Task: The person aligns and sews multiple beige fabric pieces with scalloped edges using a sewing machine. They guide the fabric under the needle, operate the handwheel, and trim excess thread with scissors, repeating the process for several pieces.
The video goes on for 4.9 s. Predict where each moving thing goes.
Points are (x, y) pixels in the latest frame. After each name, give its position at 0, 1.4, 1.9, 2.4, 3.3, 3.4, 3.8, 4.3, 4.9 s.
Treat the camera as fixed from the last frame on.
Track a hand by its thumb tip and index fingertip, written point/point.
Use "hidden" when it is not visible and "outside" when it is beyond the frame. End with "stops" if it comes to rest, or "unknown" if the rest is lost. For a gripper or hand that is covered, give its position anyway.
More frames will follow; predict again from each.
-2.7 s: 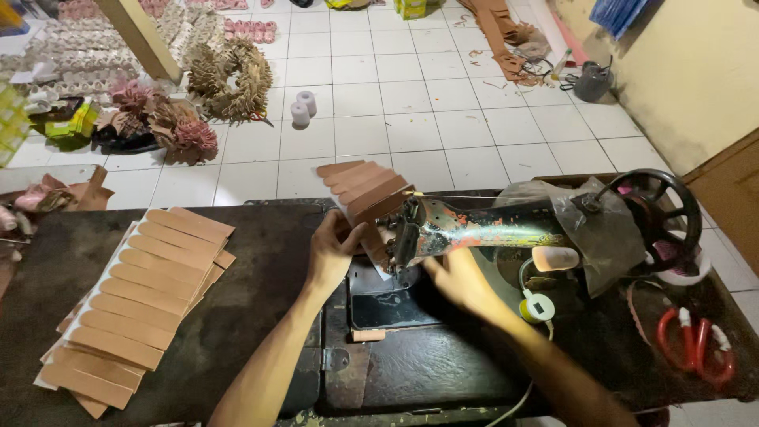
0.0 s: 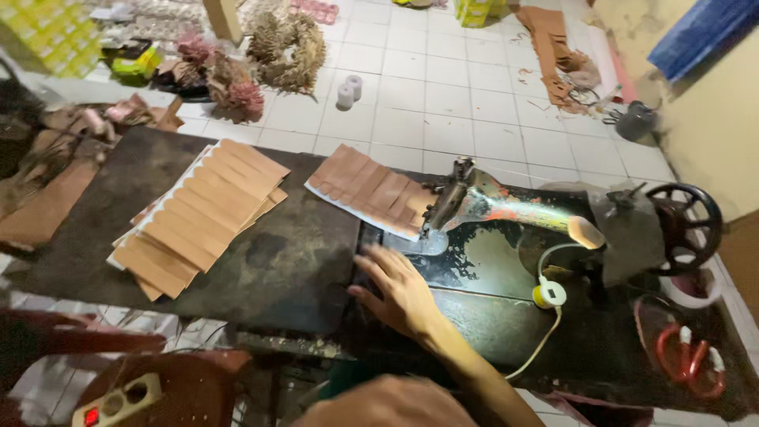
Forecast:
beige scalloped fabric piece: (199, 213) (199, 213) (199, 213) (199, 213) (205, 208) (204, 206) (377, 307) (437, 305) (442, 307)
small white gooseneck lamp: (585, 231) (631, 250) (577, 236) (566, 259) stops
right hand: (360, 288)/(366, 255) (612, 256)/(617, 246) (573, 254)/(573, 221) (561, 279)/(571, 230) (405, 348)/(410, 317) (403, 348)/(406, 320) (444, 351)/(432, 294) (406, 342)/(397, 307) (388, 321)/(391, 307)

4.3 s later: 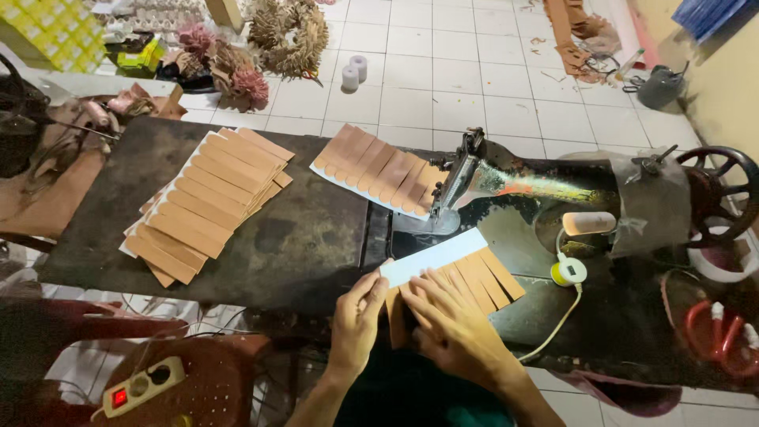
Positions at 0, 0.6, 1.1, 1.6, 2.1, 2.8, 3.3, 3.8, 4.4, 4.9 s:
beige scalloped fabric piece: (451, 285) (455, 286) (453, 283) (452, 287) (462, 278) (303, 257) (334, 271) (455, 316) (459, 299) (457, 291)
white backing paper strip: (434, 256) (439, 258) (436, 260) (435, 264) (446, 254) outside outside hidden hidden hidden
left hand: (384, 280)/(391, 266) (392, 294)/(395, 293) (390, 295)/(391, 295) (387, 305)/(382, 306) (394, 301)/(395, 285) (297, 244)/(291, 236) (300, 225)/(307, 211) (423, 275)/(425, 252) (434, 267)/(429, 247) (429, 256)/(430, 240)
right hand: (420, 323)/(409, 288) (401, 303)/(404, 289) (395, 308)/(397, 297) (402, 290)/(408, 282) (399, 297)/(414, 299) outside outside (710, 280)/(697, 294) (487, 322)/(495, 297) (443, 310)/(452, 265)

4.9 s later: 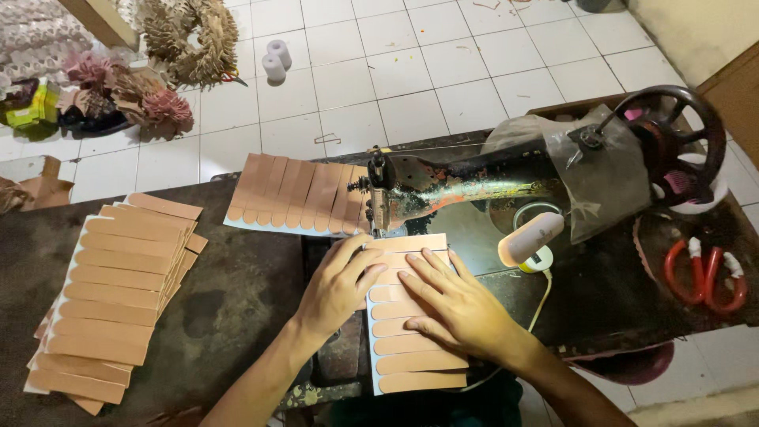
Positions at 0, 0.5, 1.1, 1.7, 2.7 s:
beige scalloped fabric piece: (299, 196) (299, 196) (299, 196) (299, 196) (332, 174)

